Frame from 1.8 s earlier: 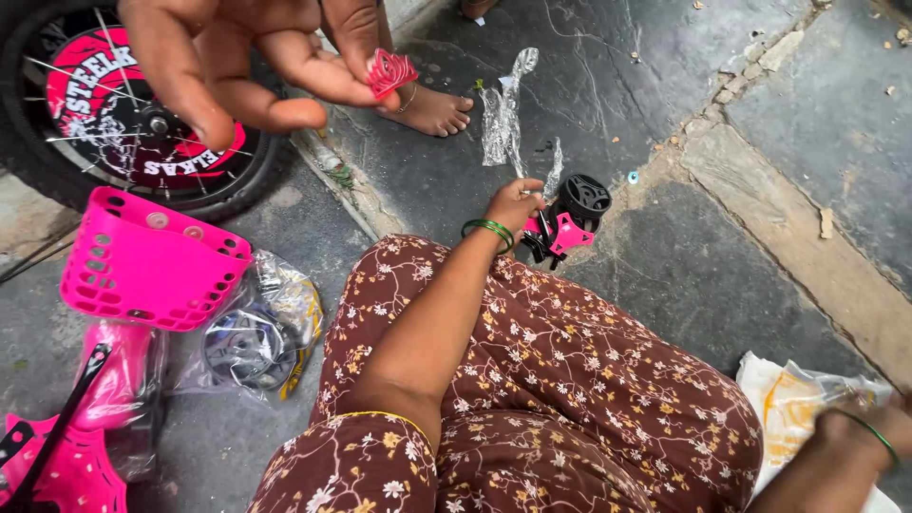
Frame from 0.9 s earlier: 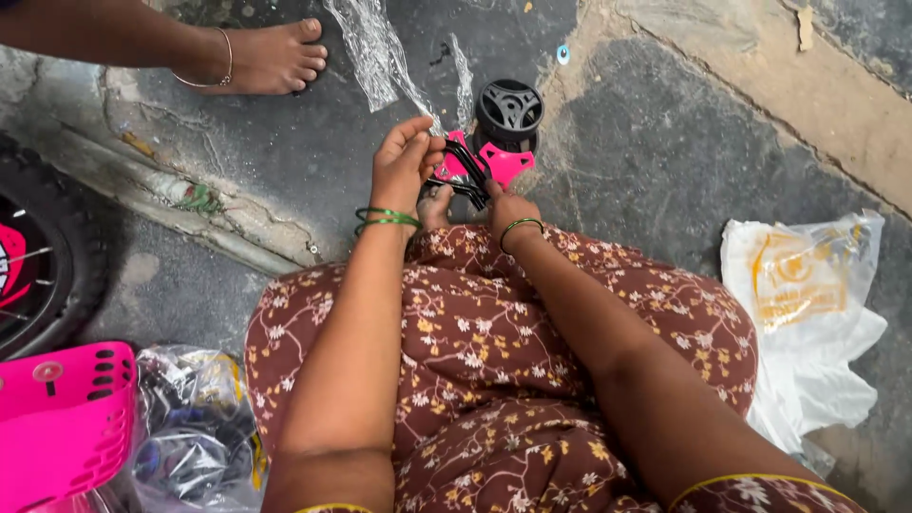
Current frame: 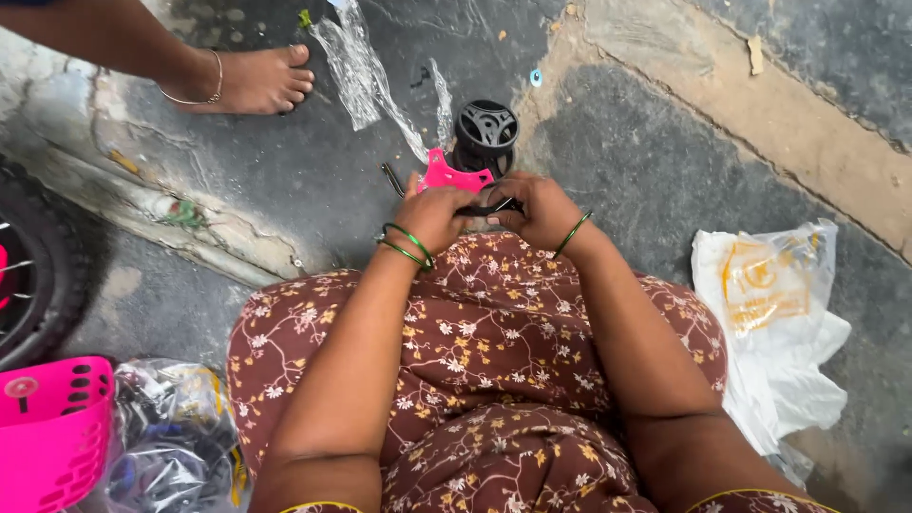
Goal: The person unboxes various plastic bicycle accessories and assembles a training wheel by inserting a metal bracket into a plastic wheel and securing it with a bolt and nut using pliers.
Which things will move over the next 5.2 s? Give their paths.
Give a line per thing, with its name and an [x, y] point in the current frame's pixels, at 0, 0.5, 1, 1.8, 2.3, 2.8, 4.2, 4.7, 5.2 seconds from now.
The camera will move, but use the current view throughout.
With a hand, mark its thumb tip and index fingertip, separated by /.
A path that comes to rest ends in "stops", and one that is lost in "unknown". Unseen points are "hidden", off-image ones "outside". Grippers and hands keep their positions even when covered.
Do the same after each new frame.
black plastic training wheel: [482, 158] [482, 158] [482, 158] [529, 151] [531, 165] stops
black plastic training wheel: [487, 127] [487, 127] [487, 127] [525, 130] [502, 148] [524, 118] stops
pink three-pronged wheel cap: [453, 175] [456, 186] [555, 174] [522, 192] [496, 206] stops
pink three-pronged wheel cap: [444, 181] [444, 181] [444, 181] [444, 181] [461, 176] [479, 163] stops
bent black metal bracket: [482, 208] [396, 149] [397, 146] [400, 160] [422, 175] [476, 169] [410, 195] stops
bent black metal bracket: [399, 184] [433, 207] stops
left hand: [468, 222]/[478, 195] [415, 154]/[416, 153] [415, 154]/[419, 154] [416, 161]/[420, 164] [433, 174]/[437, 179] [464, 192]/[466, 169] [489, 195]/[487, 191] [493, 222]/[489, 200] [493, 217]/[484, 214]
right hand: [497, 213]/[497, 194] [480, 216]/[479, 203] [564, 195]/[559, 185] [505, 192]/[511, 176] [483, 193]/[477, 176] [459, 212]/[457, 201] [526, 205]/[516, 201] [520, 216]/[516, 213] [504, 224]/[495, 215]

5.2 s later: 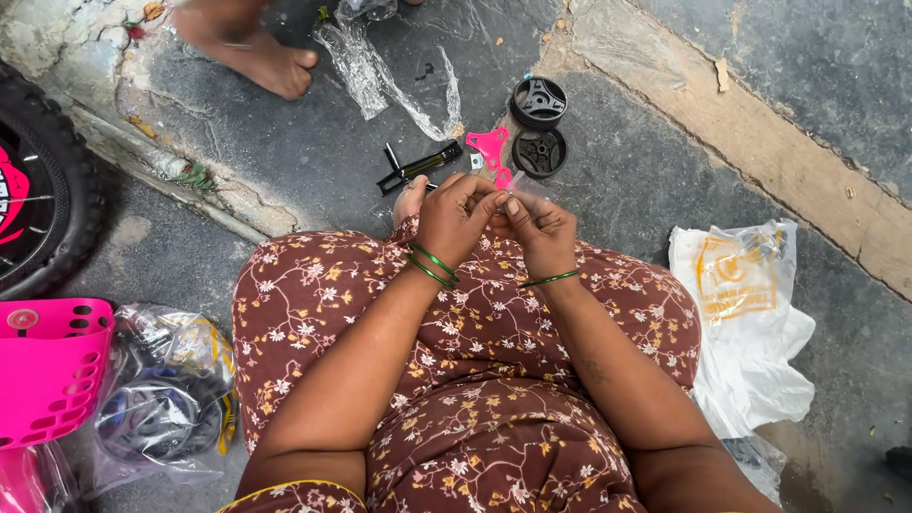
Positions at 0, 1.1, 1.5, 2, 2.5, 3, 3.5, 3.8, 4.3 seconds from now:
small clear hardware packet: [513, 197] [499, 196] [491, 201] [495, 207] [497, 207] [502, 193] [501, 208] [509, 213] [499, 208]
left hand: [501, 195]/[493, 192] [496, 189]/[485, 192] [491, 182]/[489, 192] [498, 192]/[490, 190] [490, 181]/[495, 185] [493, 190]/[491, 187] [510, 209]/[511, 200] [510, 214]/[504, 212] [504, 209]/[487, 212]
right hand: [511, 203]/[501, 195] [502, 207]/[494, 216] [496, 209]/[497, 220] [494, 211]/[494, 209] [505, 211]/[494, 214] [520, 199]/[524, 174] [513, 197]/[514, 180] [525, 188]/[527, 190] [512, 200]/[523, 188]

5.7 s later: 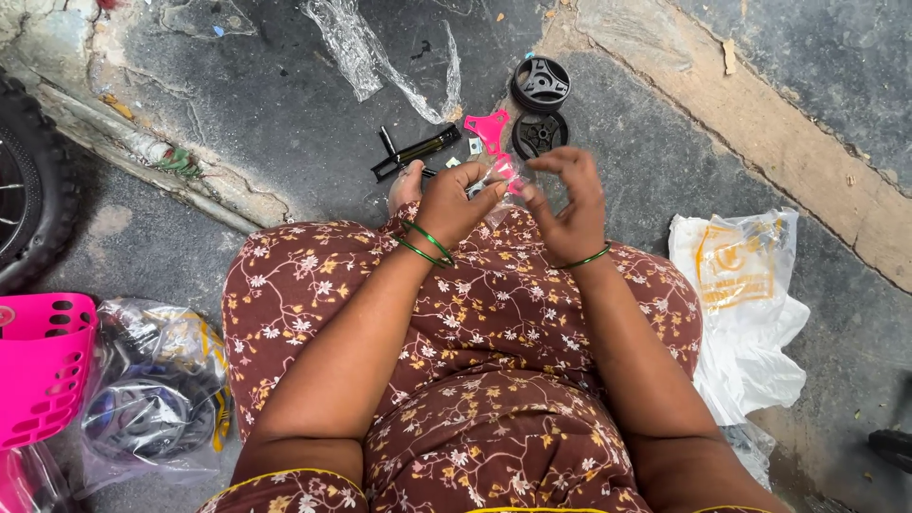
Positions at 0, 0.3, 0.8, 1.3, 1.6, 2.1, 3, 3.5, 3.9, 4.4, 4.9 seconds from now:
bent black metal bracket: [418, 151] [418, 151] [418, 151] [418, 151] [418, 151] [418, 151] [418, 151] [418, 151] [418, 151] [418, 151] [450, 154]
small clear hardware packet: [503, 185] [501, 199] [502, 200] [506, 204] [462, 165] [473, 179] [494, 194] [492, 172] [197, 68] hidden hidden
torn scrap of clear plastic: hidden hidden hidden hidden [517, 233] [520, 220] [617, 159] stops
left hand: [505, 190]/[502, 184] [507, 197]/[499, 190] [506, 193]/[496, 188] [501, 196]/[492, 190] [460, 159]/[459, 161] [468, 158]/[475, 163] [481, 206]/[501, 166] [479, 188]/[489, 156] [221, 82]/[196, 76] [386, 164]/[376, 147] [440, 194]/[428, 164]
right hand: [525, 185]/[533, 171] [523, 190]/[528, 181] [515, 195]/[516, 189] [516, 199]/[508, 202] [523, 211]/[515, 223] [543, 188]/[526, 182] [525, 187]/[497, 188] [521, 187]/[486, 187] [556, 163]/[549, 155] [629, 190]/[605, 191] [612, 207]/[612, 205]

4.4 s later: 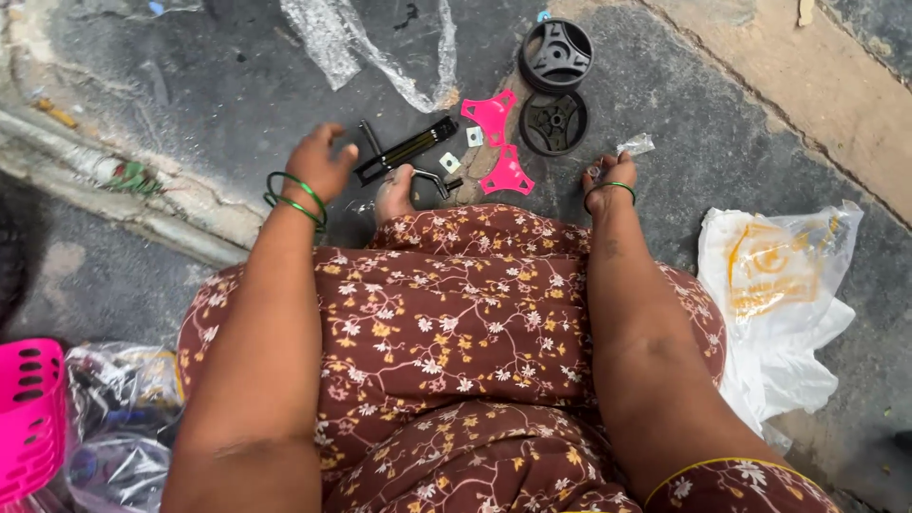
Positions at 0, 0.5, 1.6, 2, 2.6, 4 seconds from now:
black plastic training wheel: [553, 121] [553, 121] [553, 121] [553, 121] [553, 121] [535, 135]
bent black metal bracket: [406, 150] [424, 136] [429, 176] [442, 206] [441, 212] [398, 190]
small metal washer: hidden hidden [555, 123] [521, 151] [508, 155] [428, 140]
left hand: [351, 150]/[338, 128] [418, 173]/[402, 139] [442, 153]/[439, 112] [468, 188]/[469, 162] [474, 196]/[484, 170] [421, 143]/[429, 158]
right hand: [630, 153]/[602, 154] [610, 171]/[610, 168] [562, 119]/[555, 109] [527, 150]/[522, 137] [518, 160]/[516, 141] [530, 176]/[536, 159]

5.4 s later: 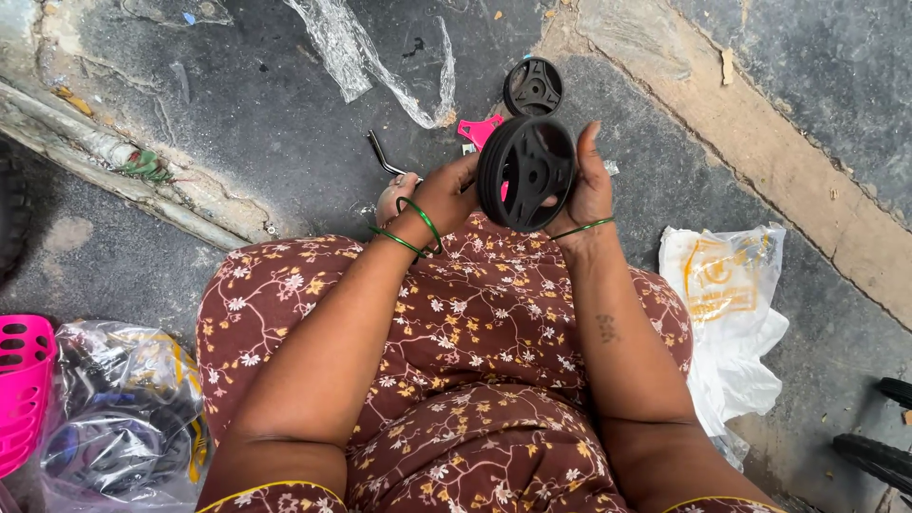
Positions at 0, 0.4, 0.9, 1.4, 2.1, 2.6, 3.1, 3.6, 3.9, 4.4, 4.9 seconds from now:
black plastic training wheel: [527, 174] [526, 175] [525, 177] [572, 177] [562, 193] [562, 195] [522, 174] [513, 165] [500, 156] [491, 153] [470, 135]
bent black metal bracket: [459, 191] [460, 188] [471, 199] [484, 211] [476, 235] [455, 283] [436, 266] [447, 258] [453, 251] [441, 245] [441, 216]
left hand: [489, 187]/[503, 162] [492, 190]/[510, 161] [486, 186]/[498, 177] [516, 218]/[528, 150] [522, 210]/[534, 183] [533, 221]/[540, 181] [505, 213]/[514, 188] [500, 183]/[512, 175] [455, 143]/[492, 165] [448, 143]/[486, 154] [438, 150]/[457, 158]
right hand: [592, 126]/[533, 142] [570, 129]/[541, 133] [574, 143]/[557, 138] [618, 150]/[595, 114] [552, 241]/[593, 136] [574, 212]/[592, 136] [488, 217]/[596, 125] [522, 213]/[562, 120] [507, 191]/[555, 123] [477, 211]/[547, 138] [586, 196]/[592, 198]

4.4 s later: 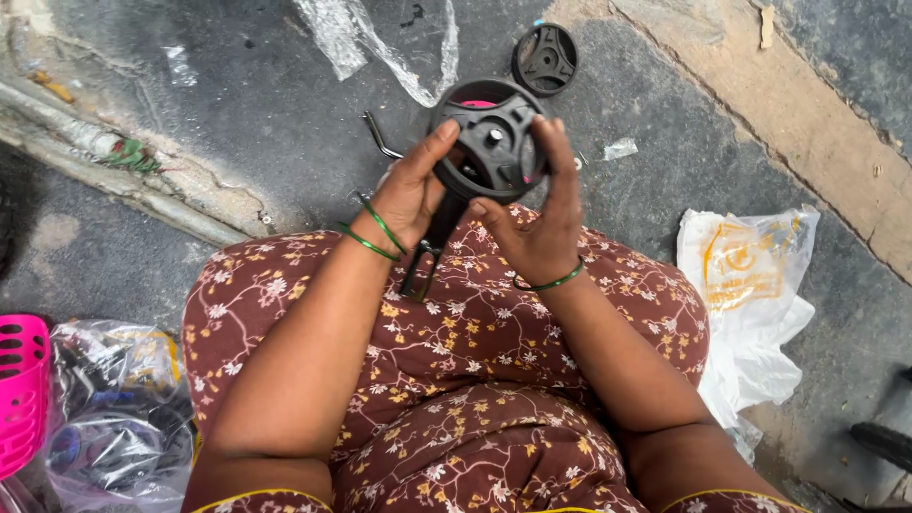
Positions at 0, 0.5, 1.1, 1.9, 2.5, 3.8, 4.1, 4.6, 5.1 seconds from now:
black plastic training wheel: [490, 138] [466, 116] [480, 127] [498, 136] [499, 134] [491, 130] [490, 118] [529, 170] [548, 198]
bent black metal bracket: [437, 235] [437, 201] [434, 203] [429, 232] hidden hidden [444, 203] hidden hidden
small metal washer: hidden [583, 171] [582, 164] [510, 143] [507, 141] [497, 134] [497, 120] [533, 176] [555, 205]
thin metal pin: hidden hidden hidden hidden hidden [594, 150] [594, 154] [594, 169] [568, 199]
left hand: [443, 125]/[485, 135] [434, 129]/[454, 138] [455, 137]/[471, 136] [474, 150]/[488, 141] [489, 164]/[489, 129] [471, 152]/[479, 140] [464, 139]/[477, 125] [497, 178]/[515, 160] [529, 211]/[535, 186]
right hand: [475, 200]/[552, 120] [591, 171]/[598, 173] [588, 162]/[588, 167] [521, 150]/[531, 142] [520, 158]/[521, 134] [592, 149]/[597, 153] [609, 86]/[609, 81] [620, 166]/[613, 160] [588, 202]/[587, 191]

